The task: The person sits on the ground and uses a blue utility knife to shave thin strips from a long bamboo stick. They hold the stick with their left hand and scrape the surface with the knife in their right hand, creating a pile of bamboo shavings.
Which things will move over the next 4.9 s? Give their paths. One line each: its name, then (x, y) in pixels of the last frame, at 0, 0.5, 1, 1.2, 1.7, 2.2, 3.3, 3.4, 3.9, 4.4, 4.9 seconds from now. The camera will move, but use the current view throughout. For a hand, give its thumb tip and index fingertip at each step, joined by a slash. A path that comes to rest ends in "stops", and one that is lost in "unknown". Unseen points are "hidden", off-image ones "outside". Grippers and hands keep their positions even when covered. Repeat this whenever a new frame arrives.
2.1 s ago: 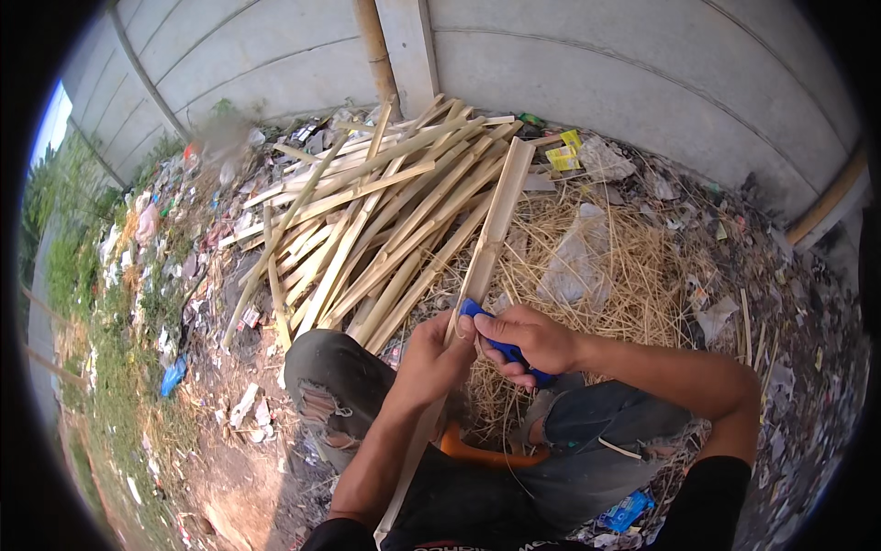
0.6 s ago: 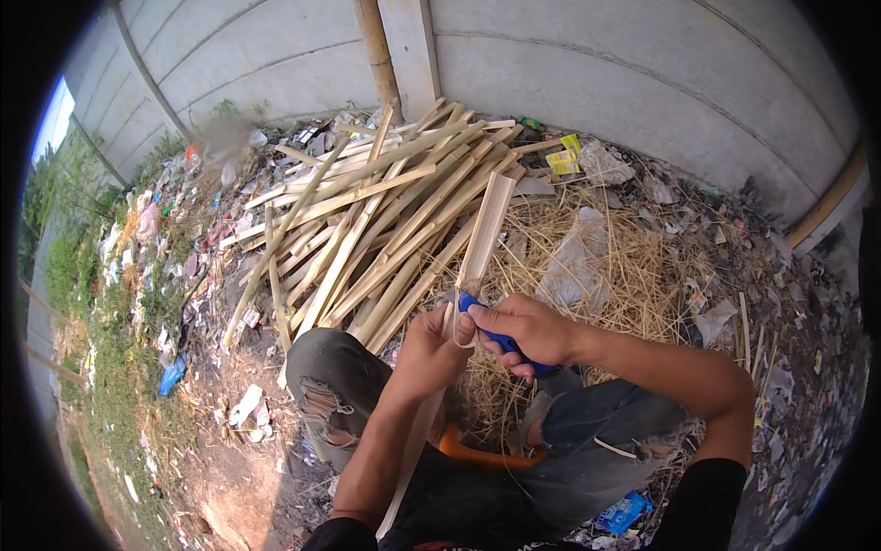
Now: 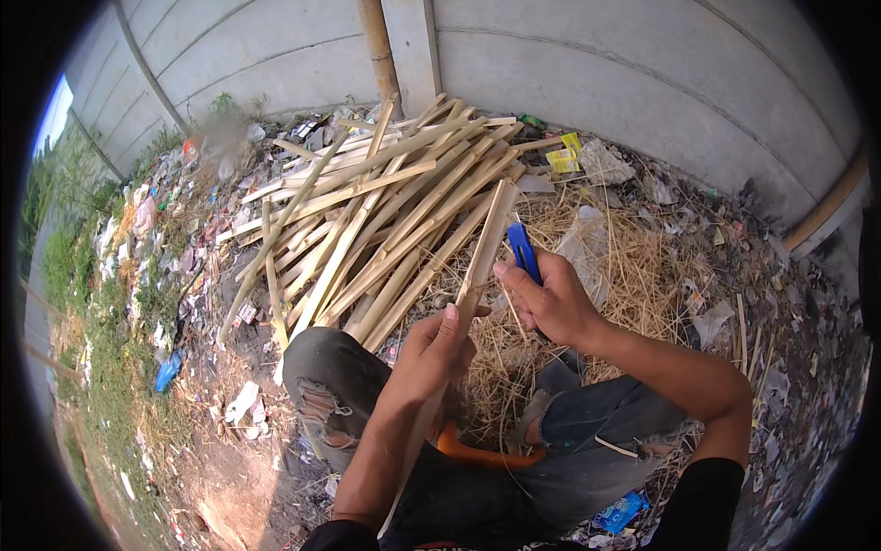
long split bamboo stick: (447, 344) (490, 338) (511, 349) (504, 351) (510, 352) (474, 327) (463, 319) (461, 318) (474, 335) (477, 329) (478, 328)
blue utility knife: (527, 264) (575, 232) (615, 224) (608, 220) (615, 222) (607, 230) (505, 321) (509, 304) (581, 204) (556, 245) (549, 242)
left hand: (455, 305)/(484, 320) (478, 347)/(500, 354) (496, 331)/(455, 238) (800, 421)/(255, 79) (540, 437)/(357, 130) (481, 345)/(488, 308) (465, 341)/(466, 330) (463, 336)/(463, 323) (470, 361)/(472, 344) (472, 354)/(477, 349) (477, 349)/(481, 346)
right hand: (500, 269)/(508, 292) (549, 209)/(560, 237) (608, 190)/(600, 210) (602, 185)/(593, 205) (596, 186)/(602, 213) (617, 188)/(575, 222) (490, 324)/(516, 314) (492, 307)/(517, 297) (559, 211)/(575, 230) (546, 243)/(549, 246) (527, 255)/(533, 268)

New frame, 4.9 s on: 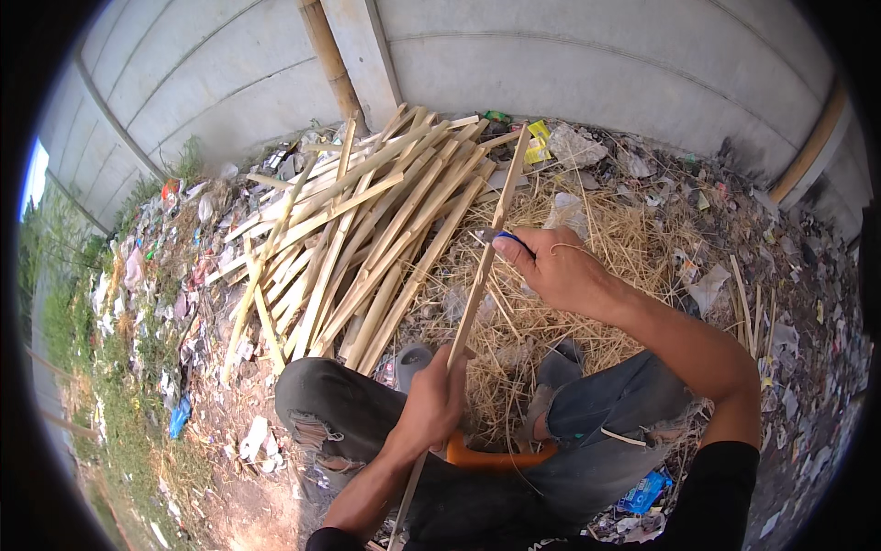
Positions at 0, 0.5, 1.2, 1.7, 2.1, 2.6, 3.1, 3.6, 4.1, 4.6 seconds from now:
long split bamboo stick: (460, 339) (454, 327) (459, 330) (449, 325) (453, 321) (446, 314) (458, 319) (437, 319) (448, 318) (454, 320)
blue utility knife: (516, 242) (489, 289) (487, 304) (511, 274) (483, 298) (461, 327) (480, 329) (503, 298) (486, 296) (502, 265)
left hand: (462, 360)/(466, 356) (458, 356)/(463, 350) (462, 356)/(468, 351) (466, 365)/(461, 348) (461, 354)/(468, 360) (456, 352)/(461, 363) (464, 358)/(462, 362) (431, 369)/(455, 343) (431, 345)/(470, 364) (440, 350)/(473, 374)
right hand: (494, 260)/(506, 271) (470, 292)/(486, 292) (459, 318)/(484, 332) (481, 281)/(506, 289) (469, 301)/(484, 298) (448, 327)/(469, 327) (445, 351)/(471, 354) (486, 319)/(520, 330) (470, 299)/(498, 301) (477, 255)/(514, 271)

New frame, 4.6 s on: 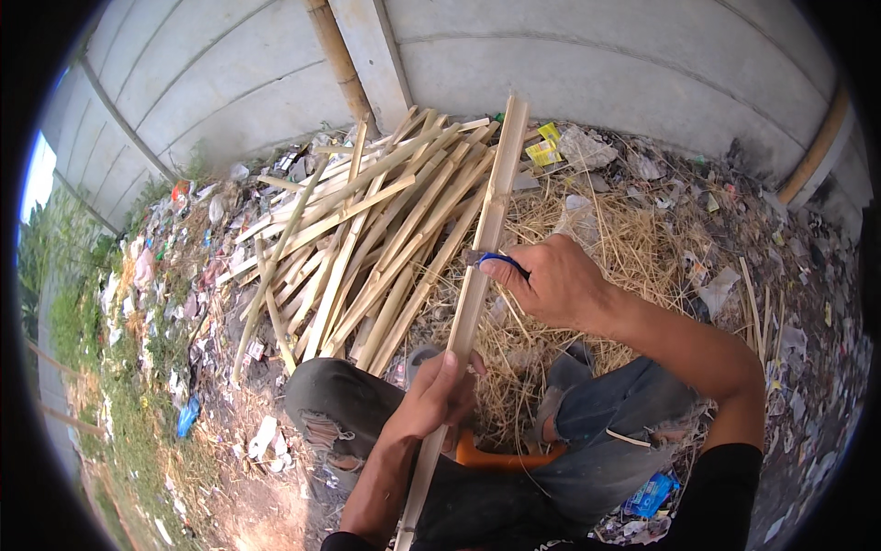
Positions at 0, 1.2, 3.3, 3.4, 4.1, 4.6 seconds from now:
long split bamboo stick: (465, 320) (461, 321) (455, 330) (455, 330) (449, 336) (443, 345)
blue utility knife: (512, 264) (505, 261) (509, 358) (509, 357) (505, 349) (494, 354)
left hand: (451, 349)/(484, 373) (446, 342)/(475, 338) (464, 336)/(471, 349) (464, 336)/(471, 351) (458, 326)/(465, 352) (463, 336)/(459, 358)
right hand: (488, 255)/(524, 270) (483, 263)/(502, 288) (472, 343)/(495, 372) (472, 342)/(495, 371) (466, 333)/(488, 366) (468, 340)/(492, 364)

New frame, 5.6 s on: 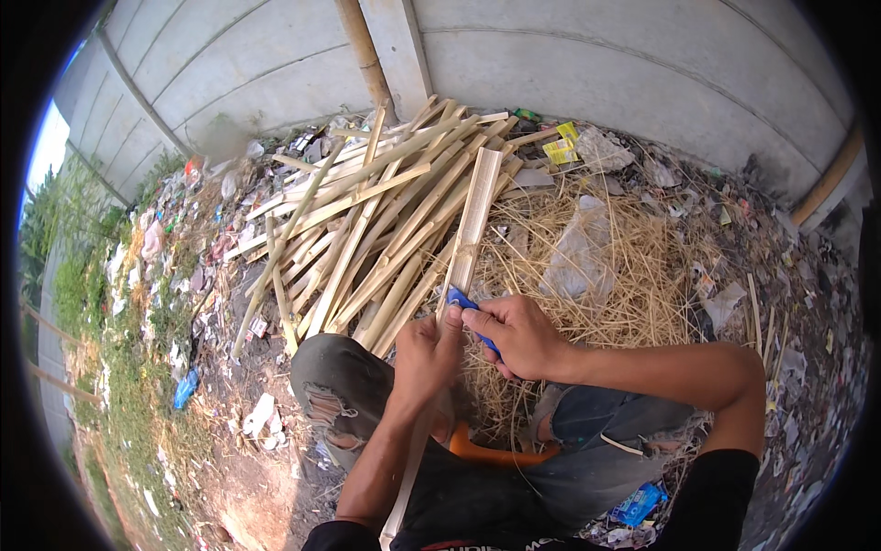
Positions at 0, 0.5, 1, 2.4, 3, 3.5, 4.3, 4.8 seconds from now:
long split bamboo stick: (443, 335) (453, 348) (440, 359) (457, 375) (460, 368) (480, 328) (464, 322) (465, 323)
blue utility knife: (480, 328) (523, 333) (484, 332) (510, 260) (521, 259) (555, 209) (509, 285) (509, 286)
left hand: (457, 310)/(455, 342) (475, 325)/(484, 327) (463, 312)/(469, 337) (490, 339)/(499, 340) (459, 322)/(487, 339) (480, 349)/(494, 338) (470, 344)/(477, 325) (476, 345)/(487, 322)
right hand: (465, 314)/(483, 345) (485, 327)/(514, 350) (469, 323)/(489, 350) (473, 290)/(494, 295) (483, 281)/(513, 296) (557, 204)/(564, 235) (504, 277)/(528, 283) (499, 283)/(522, 289)

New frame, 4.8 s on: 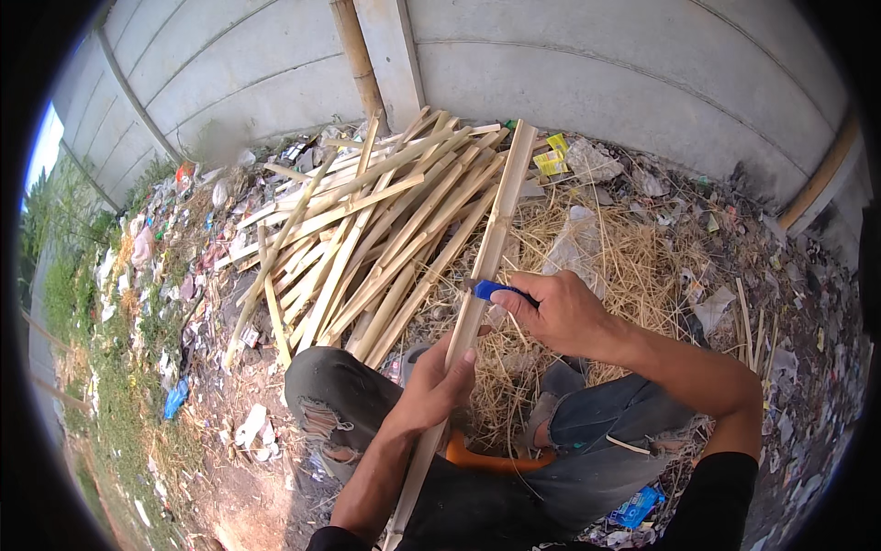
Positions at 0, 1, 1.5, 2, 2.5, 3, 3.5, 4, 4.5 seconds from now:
long split bamboo stick: (465, 331) (482, 348) (471, 328) (509, 317) (468, 295) (481, 300) (505, 317) (510, 324) (511, 325)
blue utility knife: (509, 293) (503, 311) (523, 262) (598, 198) (532, 292) (521, 314) (589, 191) (598, 210) (631, 205)
left hand: (477, 351)/(486, 330) (496, 365)/(494, 340) (473, 346)/(487, 349) (490, 361)/(501, 365) (448, 337)/(462, 378) (453, 343)/(462, 388) (467, 359)/(472, 399) (474, 367)/(475, 404) (476, 368)/(478, 408)
right hand: (500, 290)/(521, 296) (490, 334)/(516, 334) (485, 294)/(521, 288) (583, 185)/(579, 220) (515, 307)/(532, 305) (505, 330)/(530, 321) (561, 211)/(578, 231) (581, 214)/(600, 228) (595, 215)/(612, 208)

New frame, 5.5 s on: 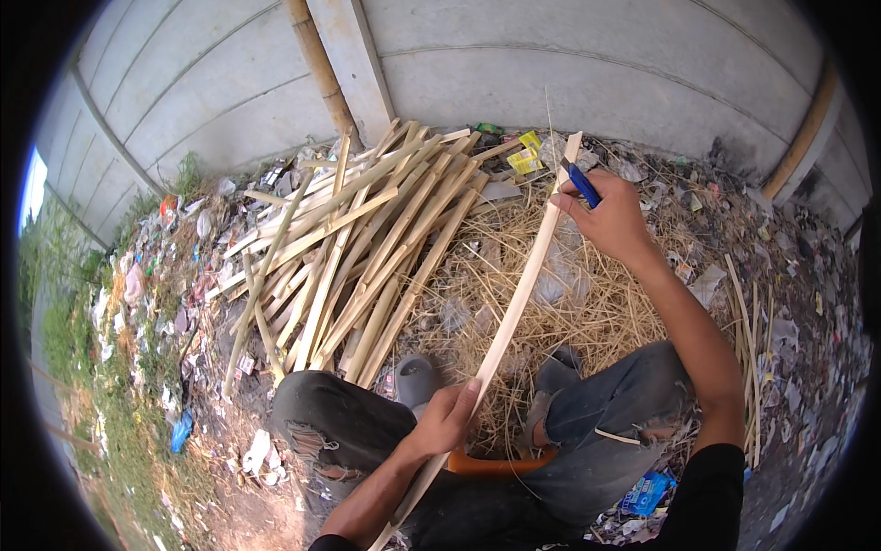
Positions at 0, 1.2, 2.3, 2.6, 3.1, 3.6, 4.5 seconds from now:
long split bamboo stick: (500, 344) (505, 343) (501, 336) (495, 340) (519, 337) (484, 318) (498, 332)
blue utility knife: (586, 189) (614, 175) (590, 198) (583, 198) (627, 195) (544, 239) (546, 240)
left hand: (473, 379)/(475, 415) (475, 427)/(474, 428) (465, 430)/(467, 432) (463, 434)/(461, 435) (467, 444)/(446, 445) (460, 423)/(446, 425) (471, 427)/(453, 432)
right hand: (553, 198)/(571, 190) (590, 181)/(610, 207) (566, 210)/(590, 235) (573, 195)/(597, 227) (602, 177)/(604, 206) (524, 239)/(533, 236) (553, 216)/(578, 235)

